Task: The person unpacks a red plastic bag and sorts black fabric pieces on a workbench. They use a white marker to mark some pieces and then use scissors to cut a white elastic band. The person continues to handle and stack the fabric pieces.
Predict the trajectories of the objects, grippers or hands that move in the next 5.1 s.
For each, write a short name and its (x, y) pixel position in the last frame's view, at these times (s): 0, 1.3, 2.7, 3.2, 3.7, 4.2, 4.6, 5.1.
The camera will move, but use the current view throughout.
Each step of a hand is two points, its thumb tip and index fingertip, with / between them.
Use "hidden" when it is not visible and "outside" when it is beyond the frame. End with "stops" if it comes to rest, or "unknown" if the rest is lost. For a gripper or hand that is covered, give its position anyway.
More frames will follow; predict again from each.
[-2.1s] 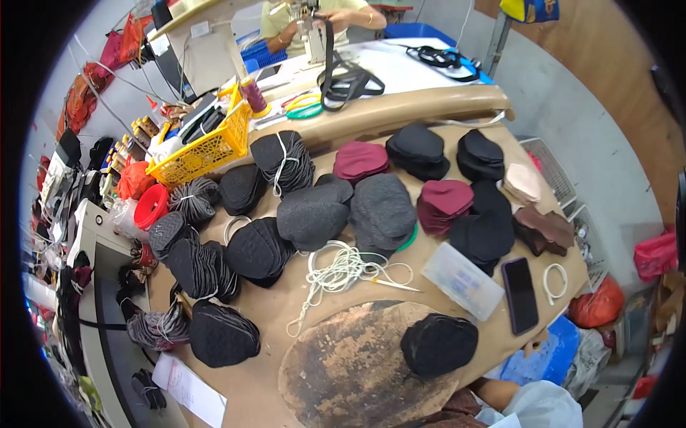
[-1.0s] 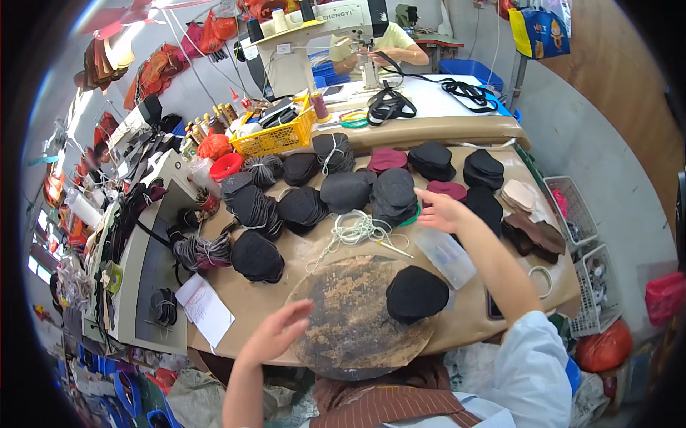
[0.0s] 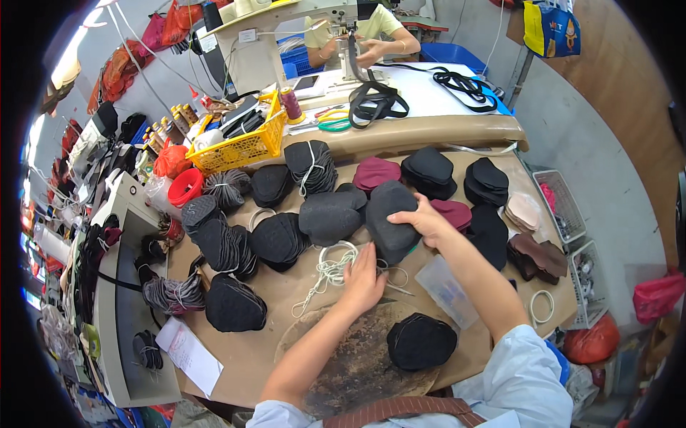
dark grey fabric stack: (391, 219) (484, 148) (490, 151) stops
dark grey fabric stack: (331, 215) (331, 215) (323, 218) (319, 275) (360, 265) (477, 204) (506, 124) (447, 146)
black fabric stack: (429, 172) (429, 172) (429, 172) (429, 172) (429, 172) (429, 172) (427, 179) (419, 191)
left hand: (383, 274)/(373, 245) (383, 312)/(372, 283) (284, 243)/(308, 239) (268, 275)/(308, 244) (313, 253)/(357, 235) (437, 173)/(458, 176) (454, 185)/(448, 172) (443, 195)/(433, 179)
right hand: (393, 217)/(411, 195) (498, 170)/(488, 141) (332, 223)/(334, 216) (339, 281)/(330, 229) (369, 257)/(367, 231) (505, 199)/(477, 194) (524, 119)/(509, 120) (458, 131)/(451, 139)

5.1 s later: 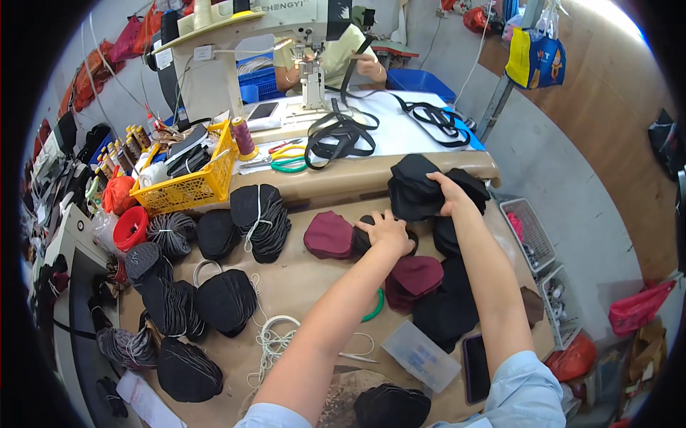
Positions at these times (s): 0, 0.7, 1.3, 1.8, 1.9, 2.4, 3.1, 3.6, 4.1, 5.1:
dark grey fabric stack: (416, 187) (417, 206) stops
black fabric stack: (383, 239) (398, 238) (383, 236) stops
clear plastic box: (421, 355) (421, 355) (421, 355) (408, 342) (390, 334) (301, 304) stops
black fabric stack: (444, 319) (444, 319) (444, 319) (444, 319) (444, 319) (444, 319) (430, 324) (428, 329) (400, 365) outside
left hand: (410, 244)/(398, 224) (400, 245)/(387, 210) outside/(311, 425) outside outside outside (318, 405)/(317, 390) (429, 326)/(417, 322) (406, 374)/(403, 344) outside
right hand: (429, 171)/(420, 179) (444, 178)/(451, 168) (459, 363)/(466, 341) (423, 376)/(427, 337) (412, 364)/(411, 325) (363, 317)/(358, 286) (450, 305)/(446, 293) (444, 335)/(443, 315) (421, 374)/(420, 326) (404, 408)/(409, 372)

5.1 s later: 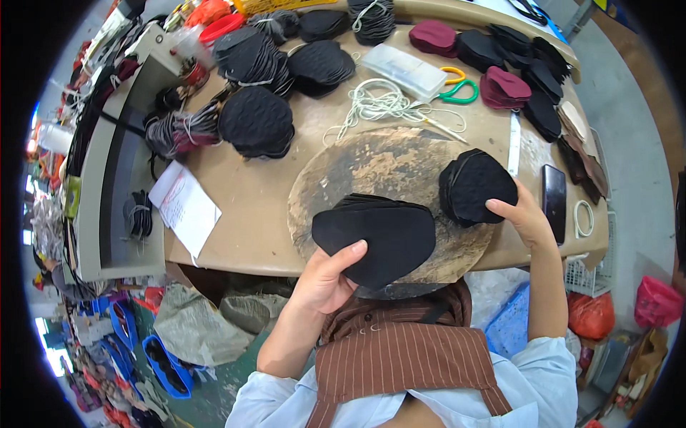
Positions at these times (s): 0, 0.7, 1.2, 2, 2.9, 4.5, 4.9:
black fabric stack: (375, 239) (399, 243) (393, 252) (391, 238) stops
thin black fabric stack: (542, 114) (542, 114) (538, 109) (569, 108) (388, 156) stops
oval dark grey fabric pieces: hidden hidden hidden (540, 112) (549, 104) (343, 165) (343, 165)
smooth black fabric piece: hidden hidden hidden hidden hidden (480, 176) (384, 241)
left hand: (361, 243)/(370, 223) (376, 261)/(374, 231) (339, 256)/(354, 237) (319, 233)/(311, 207) (341, 168)/(314, 151) (335, 265)/(306, 232) (395, 281)/(393, 239)
right hand: (488, 203)/(494, 174) (513, 168)/(520, 150) (537, 126)/(542, 103) (583, 117)/(575, 97) (556, 118)/(555, 110) (470, 182)/(472, 151) (430, 258)/(414, 230)

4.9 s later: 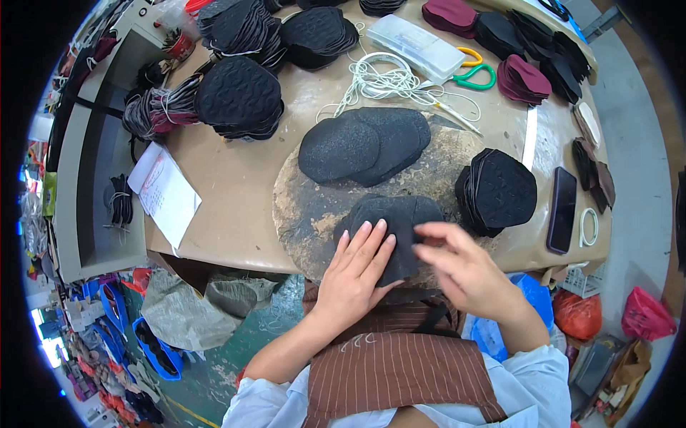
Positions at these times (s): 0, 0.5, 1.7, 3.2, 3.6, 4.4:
smooth black fabric piece: (382, 238) (294, 229) hidden (382, 232) (387, 235) hidden
small dark grey fabric piece: hidden (426, 218) (433, 259) (568, 209) stops
quilted black fabric piece: hidden hidden hidden hidden (503, 190) (530, 218)
left hand: (391, 281)/(393, 237) (270, 265)/(283, 232) unknown
right hand: (433, 263)/(418, 232) (421, 228)/(431, 193) (436, 260)/(442, 260) (577, 208)/(594, 193) (512, 204)/(527, 170) (545, 214)/(543, 199)

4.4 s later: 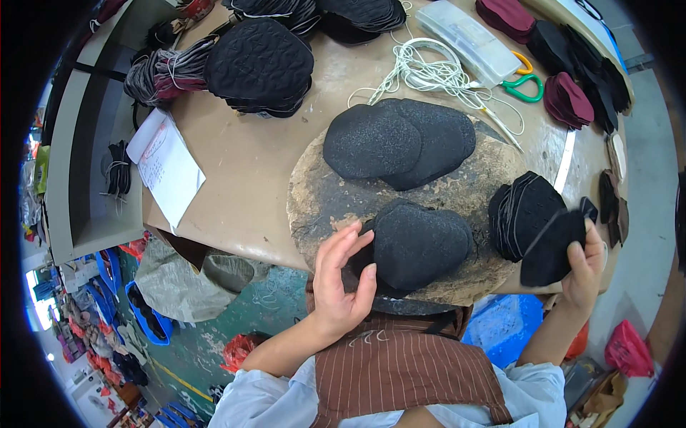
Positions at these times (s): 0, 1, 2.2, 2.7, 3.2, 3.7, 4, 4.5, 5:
black fabric stack: (416, 247) (351, 238) (332, 242) (274, 202) stops
quilted black fabric piece: (553, 248) (430, 314) (454, 331) (438, 258) (412, 247) (447, 247) stops
tied bundle of dark fabric pieces: (116, 169) (116, 169) (116, 169) (114, 163) (113, 168) (225, 212) (277, 261) (320, 271) (338, 295)
small bunch of black fabric pieces: hidden hidden hidden hidden hidden hidden hidden (375, 321) (489, 195)
left hand: (364, 267)/(348, 226) (323, 229)/(306, 177) (326, 273)/(322, 219) (130, 149)/(105, 162) (113, 167)/(113, 165) (196, 263)/(238, 201) (290, 308)/(294, 217) (306, 323)/(319, 237) (317, 299)/(303, 228)
right hand: (570, 250)/(569, 233) (458, 300)/(452, 290) (475, 318)/(467, 312) (460, 249)/(464, 234) (455, 244)/(466, 223) (340, 293)/(319, 278) (333, 293)/(282, 257) (368, 312)/(346, 307) (491, 233)/(516, 217)

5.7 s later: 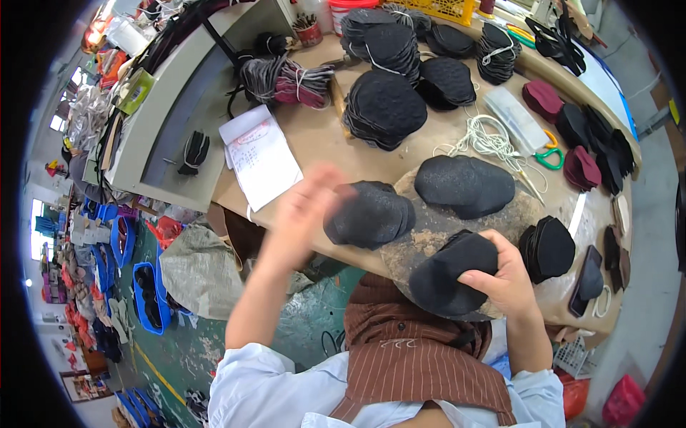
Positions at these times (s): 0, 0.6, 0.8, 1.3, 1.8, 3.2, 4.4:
small bunch of black fabric pieces: (453, 274) (437, 248) (437, 249) (456, 254) (443, 260) (468, 269) (481, 289)
smooth black fabric piece: hidden hidden hidden (461, 289) (541, 271) hidden hidden
left hand: (319, 192)/(319, 173) (415, 240)/(442, 237) (411, 240)/(438, 235) (434, 260)/(459, 247) (423, 246)/(445, 234) (428, 238)/(473, 240) (468, 303)/(482, 276)
right hand: (459, 280)/(465, 246) (432, 296)/(436, 276) (435, 296)/(440, 285) (483, 280)/(493, 274) (571, 268)/(568, 252) (585, 298)/(591, 282) (537, 285)/(535, 277)

